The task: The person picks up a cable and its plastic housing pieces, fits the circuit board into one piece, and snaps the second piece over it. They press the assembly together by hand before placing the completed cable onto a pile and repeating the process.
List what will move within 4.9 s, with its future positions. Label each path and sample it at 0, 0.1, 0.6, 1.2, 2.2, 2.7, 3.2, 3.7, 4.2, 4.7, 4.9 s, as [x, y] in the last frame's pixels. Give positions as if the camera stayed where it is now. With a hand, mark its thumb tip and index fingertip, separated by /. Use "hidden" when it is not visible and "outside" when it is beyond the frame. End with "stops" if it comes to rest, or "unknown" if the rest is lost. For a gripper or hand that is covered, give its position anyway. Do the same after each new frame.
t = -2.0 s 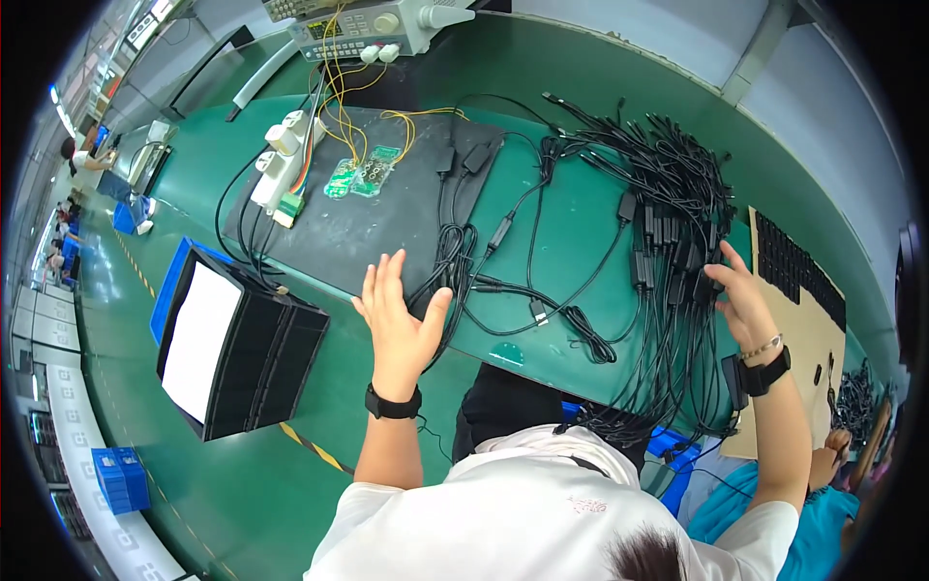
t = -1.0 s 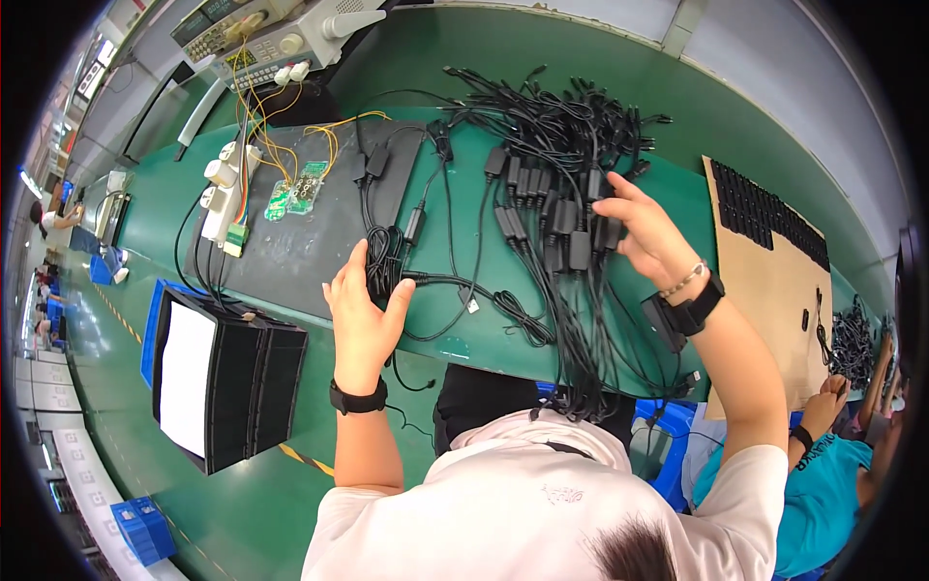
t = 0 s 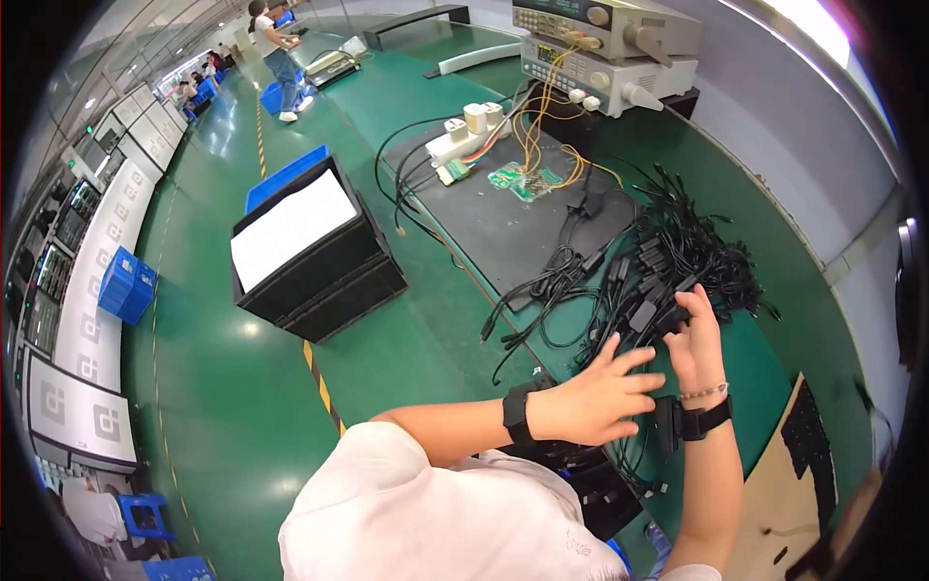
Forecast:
left hand: [633, 425]/[649, 390] [621, 446]/[627, 422] [598, 394]/[599, 388] [613, 447]/[642, 437] [617, 447]/[642, 422] [654, 427]/[679, 404] [636, 437]/[664, 411] [636, 437]/[665, 415] [638, 467]/[670, 452] [715, 454]/[701, 478] [713, 427]/[708, 457]
right hand: [690, 299]/[697, 280] [699, 304]/[705, 285] [713, 430]/[731, 378] [638, 489]/[666, 459] [672, 514]/[696, 494] [763, 572]/[786, 549] outside/[794, 572] unknown

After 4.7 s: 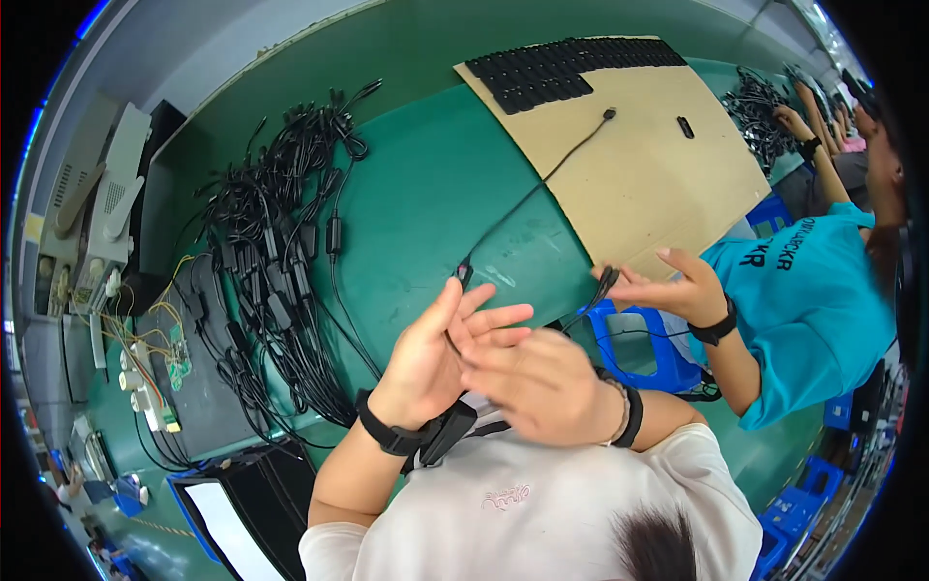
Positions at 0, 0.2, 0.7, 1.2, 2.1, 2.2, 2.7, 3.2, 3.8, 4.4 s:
black cable with inline circuit board: [459, 280] [445, 304] [277, 282] [437, 259] [460, 276] [461, 277] [471, 290] [524, 204] [475, 263] [404, 238]
left hand: [451, 275]/[493, 279] [411, 275]/[461, 274] [240, 306]/[271, 215] [426, 269]/[428, 217] [407, 282]/[437, 229] [409, 280]/[440, 229] [430, 303]/[454, 278] [396, 416]/[390, 359] [402, 246]/[451, 219] [340, 218]/[383, 191]
right hand: [510, 375]/[484, 361] [508, 431]/[479, 425] [485, 367]/[457, 326] [466, 267]/[451, 220] [463, 263]/[437, 230] [466, 265]/[439, 233] [473, 288]/[437, 243] [469, 253]/[484, 193] [454, 304]/[466, 258] [462, 351]/[456, 318]

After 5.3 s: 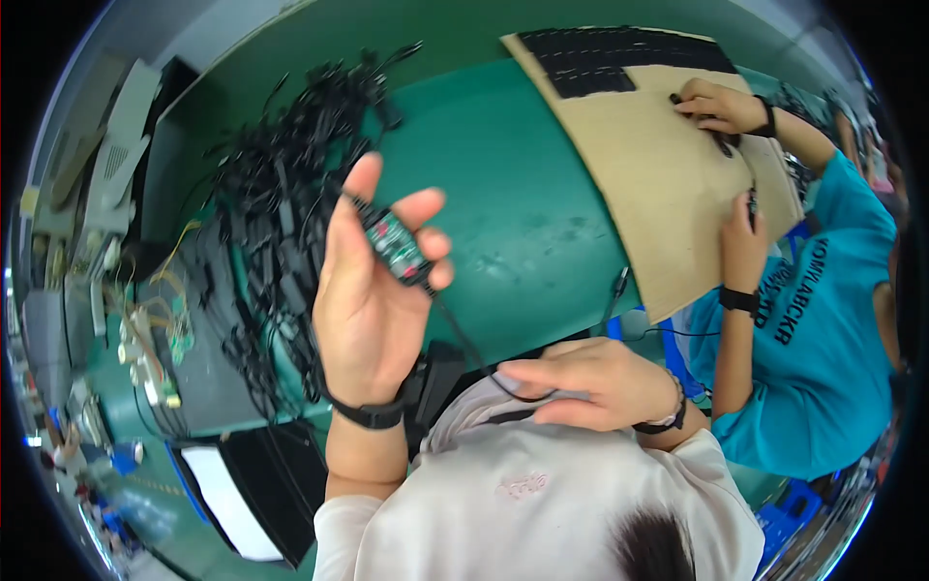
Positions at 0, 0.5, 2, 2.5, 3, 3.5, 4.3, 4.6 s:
black cable with inline circuit board: [395, 245] [316, 252] [361, 191] [452, 270] [475, 293] [466, 294] [466, 283] [462, 277]
black plastic housing cover: hidden hidden hidden hidden hidden [636, 83] [555, 229] [509, 274]
left hand: [321, 223]/[364, 161] [274, 247]/[296, 189] [288, 183]/[337, 127] [408, 234]/[447, 189] [435, 263]/[466, 244] [438, 265]/[472, 250] [430, 258]/[468, 237] [480, 270]/[480, 241]
right hand: [541, 413]/[512, 376] [539, 358]/[526, 316] [581, 335]/[562, 308] [614, 344]/[601, 305] [770, 151]/[749, 111] [639, 100]/[639, 74] [567, 264]/[569, 202] [523, 295]/[520, 245]

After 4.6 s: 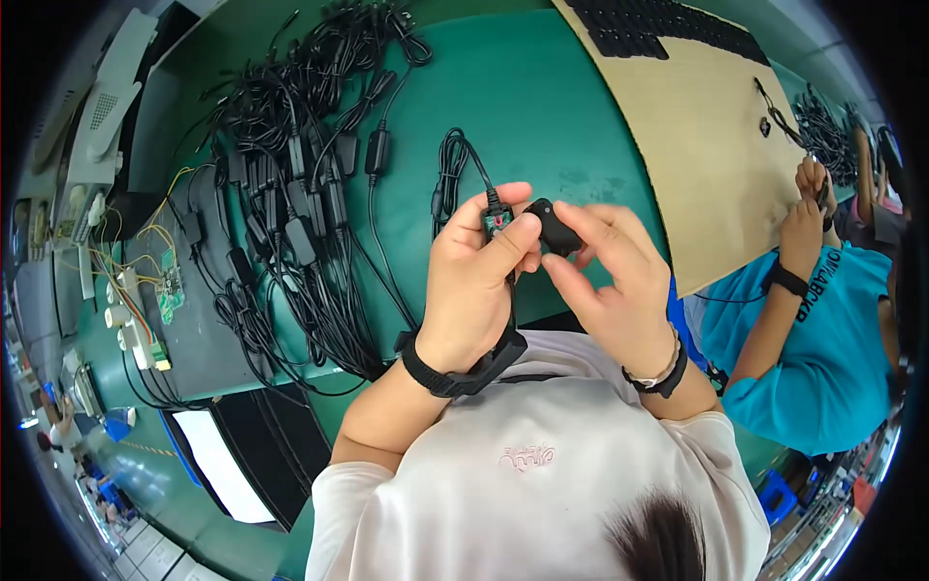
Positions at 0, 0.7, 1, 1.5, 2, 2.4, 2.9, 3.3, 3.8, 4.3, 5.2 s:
black cable with inline circuit board: [499, 228] [537, 232] [544, 227] [558, 229] [556, 221] [577, 222] [579, 232] [586, 240] [583, 236] [573, 230] [578, 237]
black plastic housing cover: [553, 228] [580, 227] [589, 228] [622, 225] [617, 220] [590, 224] [590, 237] [602, 246] [595, 241] [580, 230] [587, 234]
left hand: [523, 220]/[519, 189] [530, 197]/[551, 174] [514, 197]/[541, 171] [524, 208]/[547, 171] [538, 198]/[547, 157] [570, 221]/[570, 171] [587, 251]/[583, 185] [594, 271]/[595, 200] [596, 256]/[595, 201] [564, 210]/[580, 191] [567, 215]/[578, 196]
right hand: [563, 252]/[571, 197] [591, 253]/[596, 203] [588, 258]/[609, 206] [653, 230]/[619, 199] [649, 229]/[620, 196] [588, 252]/[608, 200] [588, 270]/[602, 219] [595, 280]/[611, 232] [596, 270]/[597, 229] [591, 234]/[589, 216] [590, 248]/[586, 203]

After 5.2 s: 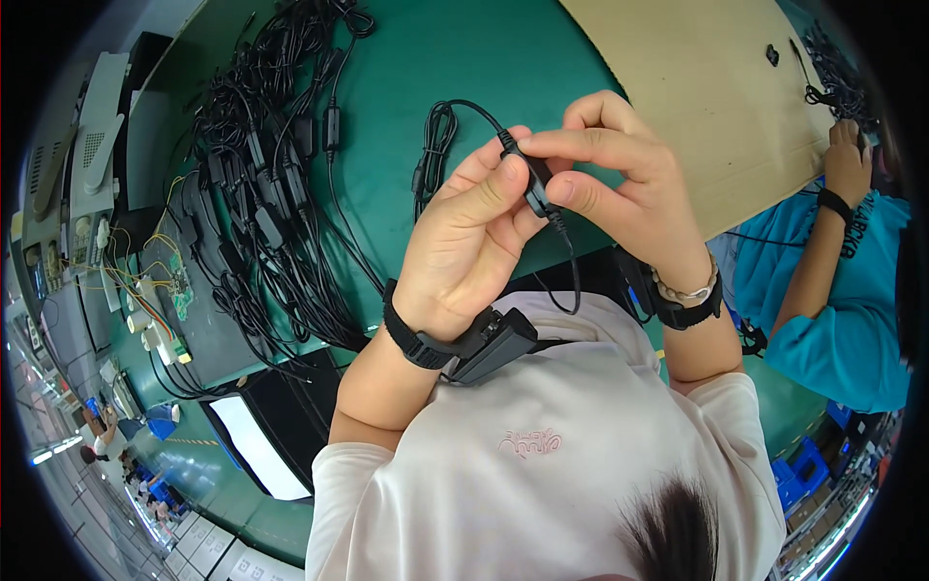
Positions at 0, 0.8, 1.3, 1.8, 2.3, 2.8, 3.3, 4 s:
black cable with inline circuit board: [530, 180] [528, 179] [524, 176] [520, 175] [522, 172] [514, 175] [516, 179] [529, 216]
black plastic housing cover: [540, 176] [539, 179] [534, 175] [531, 174] [531, 172] [520, 177] [519, 177] [530, 210]
left hand: [508, 157]/[526, 134] [507, 158]/[515, 152] [499, 151]/[512, 155] [497, 150]/[505, 147] [493, 142]/[513, 143] [482, 142]/[506, 127] [531, 188]/[514, 119] [531, 235]/[509, 199]
right hand: [545, 191]/[536, 141] [553, 175]/[523, 148] [557, 175]/[518, 146] [545, 184]/[517, 151] [549, 185]/[518, 148] [526, 193]/[507, 146] [530, 207]/[524, 115] [538, 242]/[539, 192]

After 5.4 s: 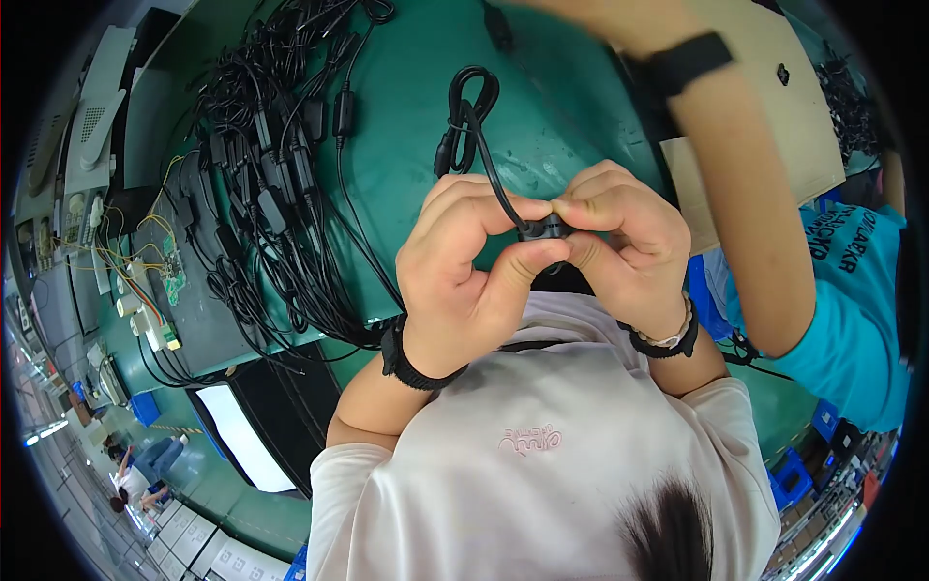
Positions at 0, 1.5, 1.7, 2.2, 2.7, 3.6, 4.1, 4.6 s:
black cable with inline circuit board: [547, 229] [508, 205] [504, 217] [515, 234] [527, 231] [556, 230] [546, 216] [376, 207]
black plastic housing cover: [549, 224] [507, 201] [503, 213] [513, 229] [525, 227] [554, 225] [544, 213] [376, 207]
left hand: [564, 248]/[531, 216] [523, 232]/[508, 188] [517, 240]/[506, 202] [526, 250]/[513, 222] [531, 255]/[516, 224] [547, 246]/[528, 213] [544, 244]/[525, 205] [350, 248]/[368, 204]
right hand: [551, 244]/[559, 213] [541, 208]/[532, 168] [527, 206]/[522, 185] [545, 224]/[533, 205] [565, 229]/[533, 204] [581, 236]/[546, 208] [580, 227]/[538, 188] [576, 194]/[514, 160]

